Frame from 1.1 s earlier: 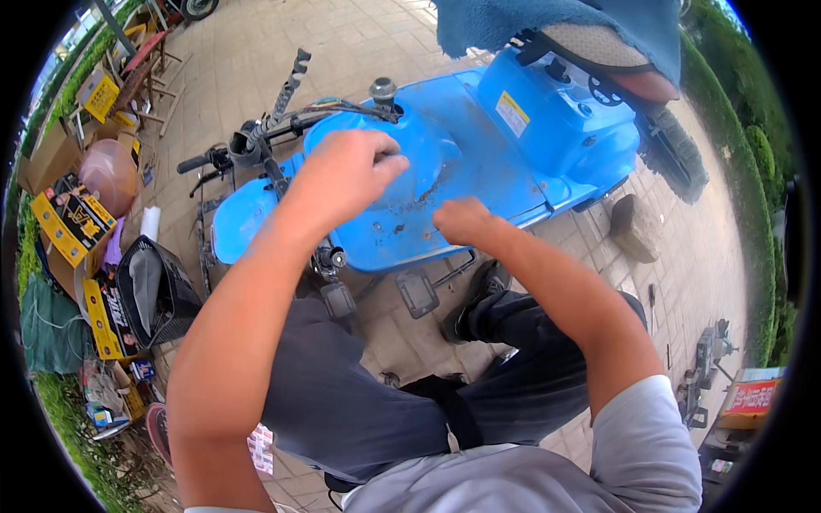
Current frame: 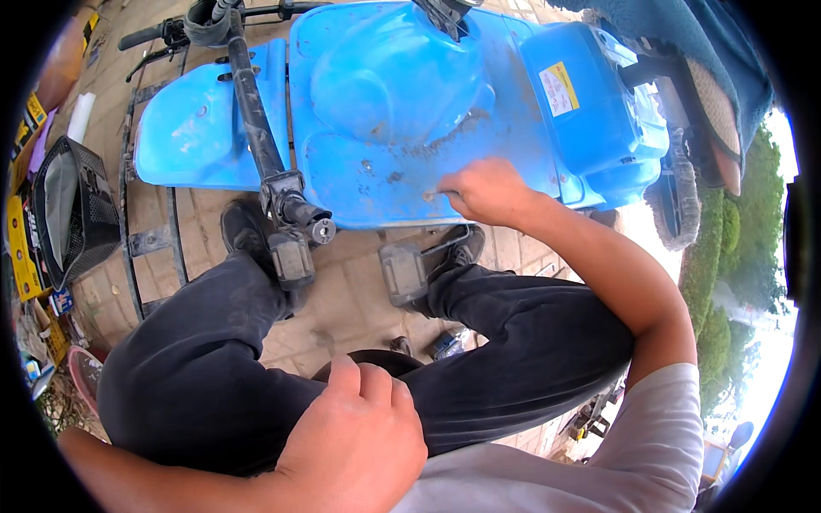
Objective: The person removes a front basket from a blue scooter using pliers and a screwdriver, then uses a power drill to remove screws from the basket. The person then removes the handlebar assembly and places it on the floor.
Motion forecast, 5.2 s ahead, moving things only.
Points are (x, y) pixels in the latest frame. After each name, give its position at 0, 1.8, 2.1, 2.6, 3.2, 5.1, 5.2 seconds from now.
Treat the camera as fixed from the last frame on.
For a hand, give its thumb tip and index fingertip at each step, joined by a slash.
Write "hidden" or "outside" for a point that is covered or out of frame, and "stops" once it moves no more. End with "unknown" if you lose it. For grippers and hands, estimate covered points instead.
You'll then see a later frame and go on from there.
left hand: (378, 430)/(368, 410) (383, 446)/(376, 417) (387, 437)/(380, 411) (395, 412)/(389, 387) (391, 405)/(379, 378) (381, 392)/(376, 376) (382, 391)/(376, 372)
right hand: (457, 194)/(446, 191) (455, 202)/(452, 201) (445, 192)/(447, 189) (436, 192)/(437, 193) (427, 215)/(422, 212) (407, 199)/(405, 200) (418, 191)/(415, 187)

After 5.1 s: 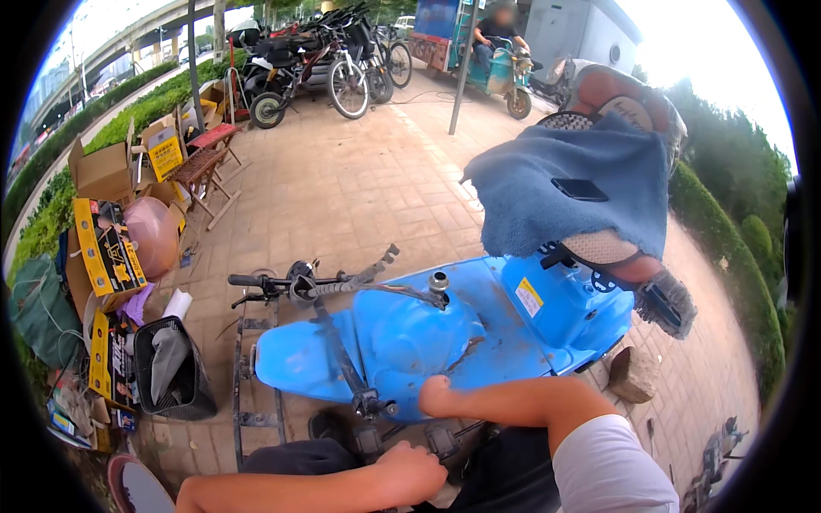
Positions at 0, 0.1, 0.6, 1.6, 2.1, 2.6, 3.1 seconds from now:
right hand: (441, 404)/(440, 405) (447, 397)/(445, 395) (455, 395)/(451, 394) (450, 394)/(451, 390) (470, 383)/(462, 383) (467, 393)/(462, 394) (459, 407)/(453, 406)

